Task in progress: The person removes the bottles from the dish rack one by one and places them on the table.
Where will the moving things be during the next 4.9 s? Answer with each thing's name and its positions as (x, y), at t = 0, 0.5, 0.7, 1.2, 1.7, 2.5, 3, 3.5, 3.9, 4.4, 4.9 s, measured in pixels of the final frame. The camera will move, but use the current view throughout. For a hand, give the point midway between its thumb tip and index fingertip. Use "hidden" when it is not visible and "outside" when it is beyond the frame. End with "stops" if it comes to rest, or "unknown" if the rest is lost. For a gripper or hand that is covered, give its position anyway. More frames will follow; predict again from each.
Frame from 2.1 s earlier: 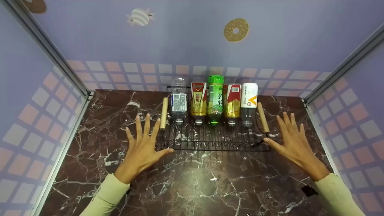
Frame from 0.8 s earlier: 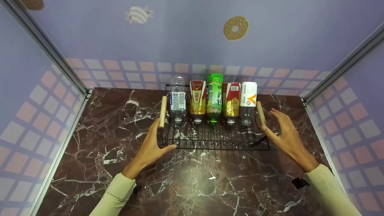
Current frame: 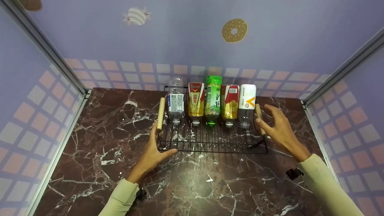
right hand: (259, 110) (263, 115) (266, 117) (259, 115) (255, 111) (251, 109) (251, 104) (248, 100) (244, 98) (243, 98) (248, 95)

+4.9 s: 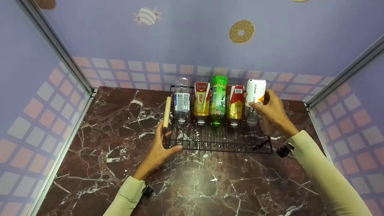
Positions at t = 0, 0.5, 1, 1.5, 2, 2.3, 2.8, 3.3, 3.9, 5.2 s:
clear bottle with white and orange label: (254, 101) (253, 108) (250, 117) (242, 128) (236, 138) (232, 141) (229, 145) (225, 150) (220, 156) (216, 164)
left hand: (170, 131) (171, 130) (171, 131) (170, 131) (170, 131) (170, 132) (175, 138) (186, 144) (198, 152) (208, 163)
right hand: (254, 95) (252, 102) (248, 110) (240, 123) (233, 133) (230, 137) (225, 142) (222, 147) (218, 154) (212, 163)

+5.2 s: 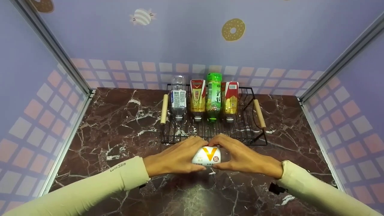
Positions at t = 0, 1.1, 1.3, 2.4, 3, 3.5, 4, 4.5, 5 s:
clear bottle with white and orange label: (213, 155) (208, 152) (204, 150) (177, 121) (156, 113) (148, 114) stops
left hand: (205, 155) (200, 153) (196, 151) (170, 124) (153, 119) (146, 118) stops
right hand: (209, 155) (211, 150) (212, 147) (220, 132) (224, 129) stops

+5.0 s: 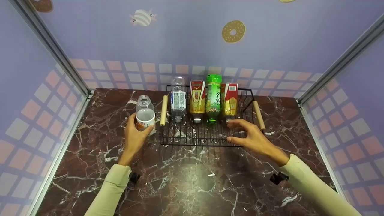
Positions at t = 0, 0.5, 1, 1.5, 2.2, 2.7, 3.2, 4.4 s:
clear bottle with white and orange label: (145, 115) (147, 112) (148, 111) stops
left hand: (144, 117) (147, 114) (148, 112) (148, 110) (147, 108) (145, 111) (144, 115) (156, 125)
right hand: (226, 129) (226, 129) (227, 129) (229, 125) (231, 122) (233, 120) (235, 118) (236, 118)

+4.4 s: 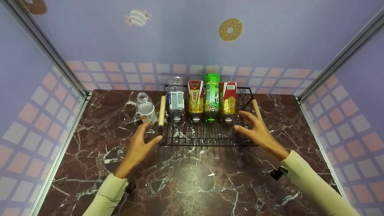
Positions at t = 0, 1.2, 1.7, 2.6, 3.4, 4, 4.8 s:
left hand: (154, 126) (166, 131) stops
right hand: (234, 117) (235, 114) (236, 111) (234, 104) (233, 101) (230, 98) (227, 100)

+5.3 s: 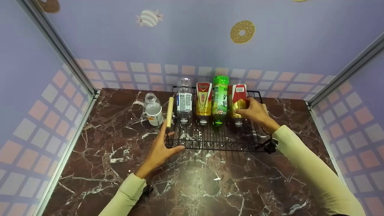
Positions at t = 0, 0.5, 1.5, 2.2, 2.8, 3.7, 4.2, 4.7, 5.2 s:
bottle with red and yellow label: (238, 105) (242, 105) (244, 113) (243, 114) (239, 118) (234, 124) (231, 128) (229, 130) (227, 134)
left hand: (172, 131) (173, 130) (172, 130) (173, 130) (173, 130) (170, 130) (171, 131) (178, 133) (187, 138)
right hand: (237, 104) (241, 104) (243, 112) (243, 114) (241, 117) (237, 124) (235, 128) (232, 131) (230, 136)

